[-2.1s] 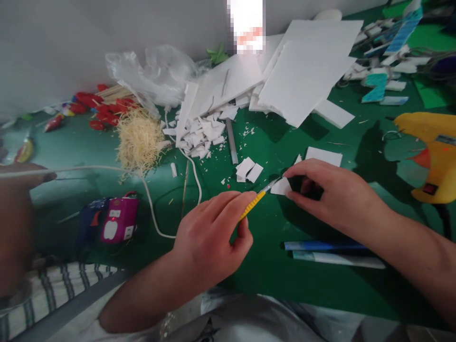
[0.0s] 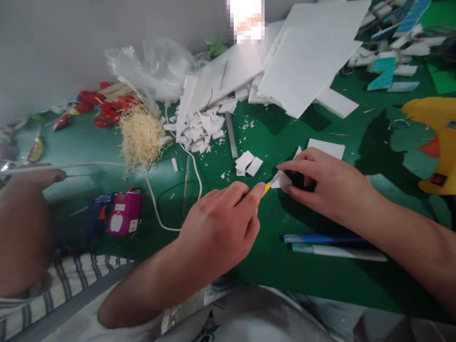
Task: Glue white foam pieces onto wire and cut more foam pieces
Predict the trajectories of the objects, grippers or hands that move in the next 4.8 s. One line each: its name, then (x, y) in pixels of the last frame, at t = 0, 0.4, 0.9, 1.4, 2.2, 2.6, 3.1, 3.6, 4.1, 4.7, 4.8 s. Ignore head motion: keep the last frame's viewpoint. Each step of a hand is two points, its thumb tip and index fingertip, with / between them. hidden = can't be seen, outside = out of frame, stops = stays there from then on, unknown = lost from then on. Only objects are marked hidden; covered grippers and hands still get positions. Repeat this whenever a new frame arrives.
yellow utility knife: (266, 189) (265, 190) (272, 182) (277, 178) hidden hidden (263, 180) stops
small angular white foam piece: (281, 181) (281, 180) (282, 180) (284, 180) (285, 178) (284, 178) (282, 169) (288, 159) stops
left hand: (250, 204)/(265, 185) (251, 204)/(263, 187) (251, 197)/(260, 192) (251, 194)/(252, 204) (252, 197)/(253, 215) (247, 196)/(254, 203) (250, 194)/(257, 176) (255, 187)/(261, 173) (254, 189)/(262, 175) stops
right hand: (287, 181)/(276, 171) (286, 181)/(276, 171) (285, 182)/(276, 172) (286, 182)/(276, 171) (284, 184)/(276, 173) (286, 184)/(276, 168) (287, 172)/(280, 159) (290, 160)/(284, 155) (291, 161)/(286, 158) (285, 164)/(285, 160) (286, 163)/(285, 160)

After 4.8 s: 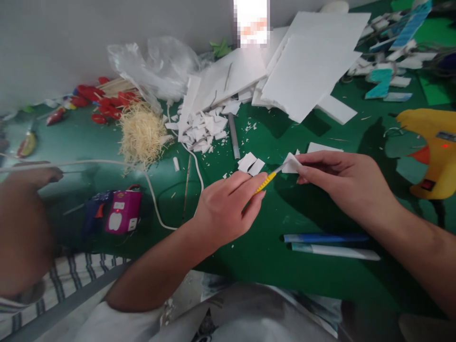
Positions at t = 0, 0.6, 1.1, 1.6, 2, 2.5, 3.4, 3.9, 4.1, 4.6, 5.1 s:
yellow utility knife: (265, 183) (265, 183) (264, 181) (272, 186) (274, 187) (266, 184) (258, 186) stops
left hand: (258, 190)/(266, 178) (258, 190)/(265, 177) (257, 190)/(265, 177) (260, 192)/(269, 182) (266, 196)/(271, 185) (251, 195)/(264, 179) (258, 196)/(273, 182) stops
right hand: (289, 166)/(287, 162) (291, 167)/(287, 163) (289, 168)/(285, 160) (294, 169)/(290, 165) (300, 174)/(292, 168) (297, 169)/(295, 162) (295, 172)/(288, 163) (290, 171)/(287, 170) (291, 173)/(287, 171) (291, 168)/(291, 163) (286, 170)/(293, 167)

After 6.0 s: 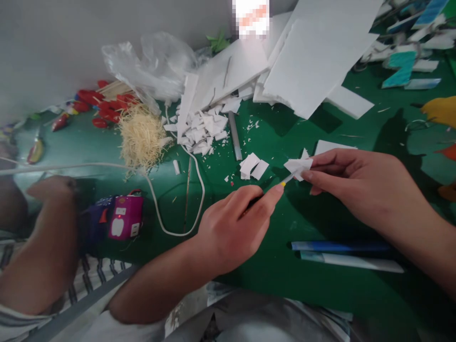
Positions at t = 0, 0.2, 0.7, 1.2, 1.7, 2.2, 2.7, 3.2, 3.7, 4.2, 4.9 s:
yellow utility knife: (262, 195) (262, 195) (264, 196) (263, 196) (264, 197) (265, 196) (261, 218) (263, 193) (266, 190) (260, 184) (279, 192)
small angular white foam piece: (299, 167) (298, 167) (296, 171) (296, 173) (296, 172) (297, 170) (305, 162) (302, 190) (300, 206) (284, 190) (304, 164)
left hand: (264, 201)/(281, 190) (264, 202)/(281, 190) (265, 204)/(282, 191) (267, 205)/(282, 192) (266, 205)/(281, 191) (266, 205)/(282, 191) (265, 215)/(283, 196) (271, 207)/(265, 178) (299, 210)/(275, 179) (288, 191)/(267, 170) (269, 200)/(281, 181)
right hand: (292, 172)/(302, 174) (294, 174)/(301, 174) (297, 175)/(299, 176) (298, 177)/(300, 178) (297, 177)/(300, 177) (301, 174)/(300, 174) (303, 168)/(308, 166) (297, 185)/(303, 189) (290, 198)/(295, 203) (284, 201)/(281, 189) (309, 169)/(302, 162)

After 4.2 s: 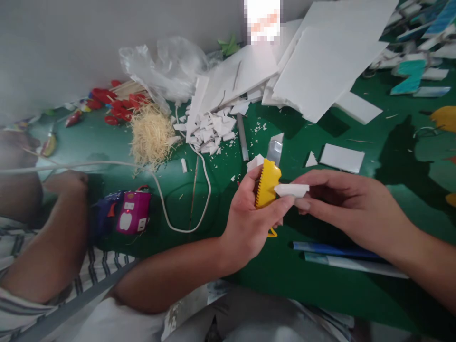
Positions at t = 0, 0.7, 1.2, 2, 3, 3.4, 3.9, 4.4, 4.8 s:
yellow utility knife: (268, 184) (286, 192) (287, 193) (286, 193) (280, 198) (278, 200) (291, 193) (273, 195) (274, 195)
small angular white foam piece: (291, 191) (312, 166) (309, 169) (306, 171) (305, 170) (306, 169) stops
left hand: (296, 192)/(274, 170) (276, 200)/(288, 182) (278, 205)/(286, 181) (277, 203)/(284, 182) (280, 204)/(285, 185) (277, 207)/(287, 182) (269, 204)/(290, 183) (275, 210)/(292, 184) (275, 211)/(293, 186)
right hand: (292, 201)/(288, 190) (316, 172)/(310, 164) (314, 172)/(307, 168) (312, 173)/(302, 175) (312, 174)/(300, 175) (311, 172)/(303, 167) (313, 172)/(305, 170) (314, 170)/(310, 168) (312, 168)/(313, 166)

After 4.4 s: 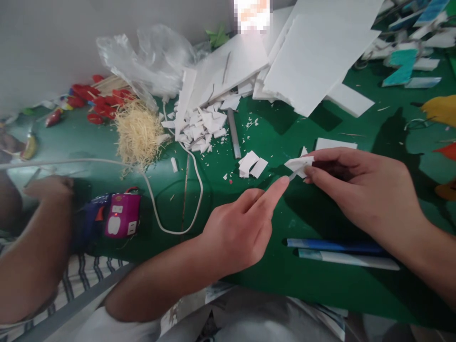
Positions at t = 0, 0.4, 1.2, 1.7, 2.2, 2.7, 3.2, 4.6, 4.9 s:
left hand: (267, 209)/(284, 181) (267, 210)/(285, 183) (267, 209)/(288, 185) (263, 210)/(287, 187) (264, 210)/(286, 188) (263, 209)/(288, 188) (258, 203)/(286, 189) (265, 208)/(286, 186) (265, 208)/(285, 184)
right hand: (307, 166)/(303, 164) (304, 163)/(306, 162) (304, 166)/(301, 168) (304, 168)/(301, 172) (305, 169)/(300, 172) (306, 168)/(302, 168) (305, 170)/(299, 170) stops

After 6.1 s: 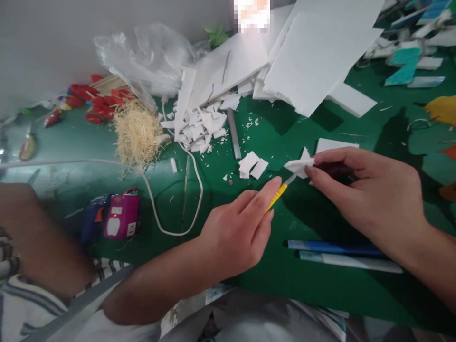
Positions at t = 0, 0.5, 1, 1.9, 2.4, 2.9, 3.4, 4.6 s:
yellow utility knife: (276, 198) (260, 191) (264, 198) (280, 191) (278, 187) (279, 187) (278, 188) (269, 206)
small angular white foam piece: (299, 167) (290, 180) (308, 162) (304, 166) (302, 165) (302, 165) (299, 166) (298, 166)
left hand: (268, 212)/(283, 183) (272, 202)/(265, 183) (263, 202)/(272, 185) (268, 202)/(282, 182) (265, 200)/(279, 178) (264, 200)/(279, 180) (264, 201)/(279, 179) (263, 166)/(268, 140)
right hand: (305, 166)/(308, 166) (291, 194)/(294, 180) (303, 169)/(305, 154) (307, 168)/(298, 152) (305, 167)/(302, 151) (303, 166)/(307, 162) (300, 169)/(303, 166) (301, 170)/(301, 166)

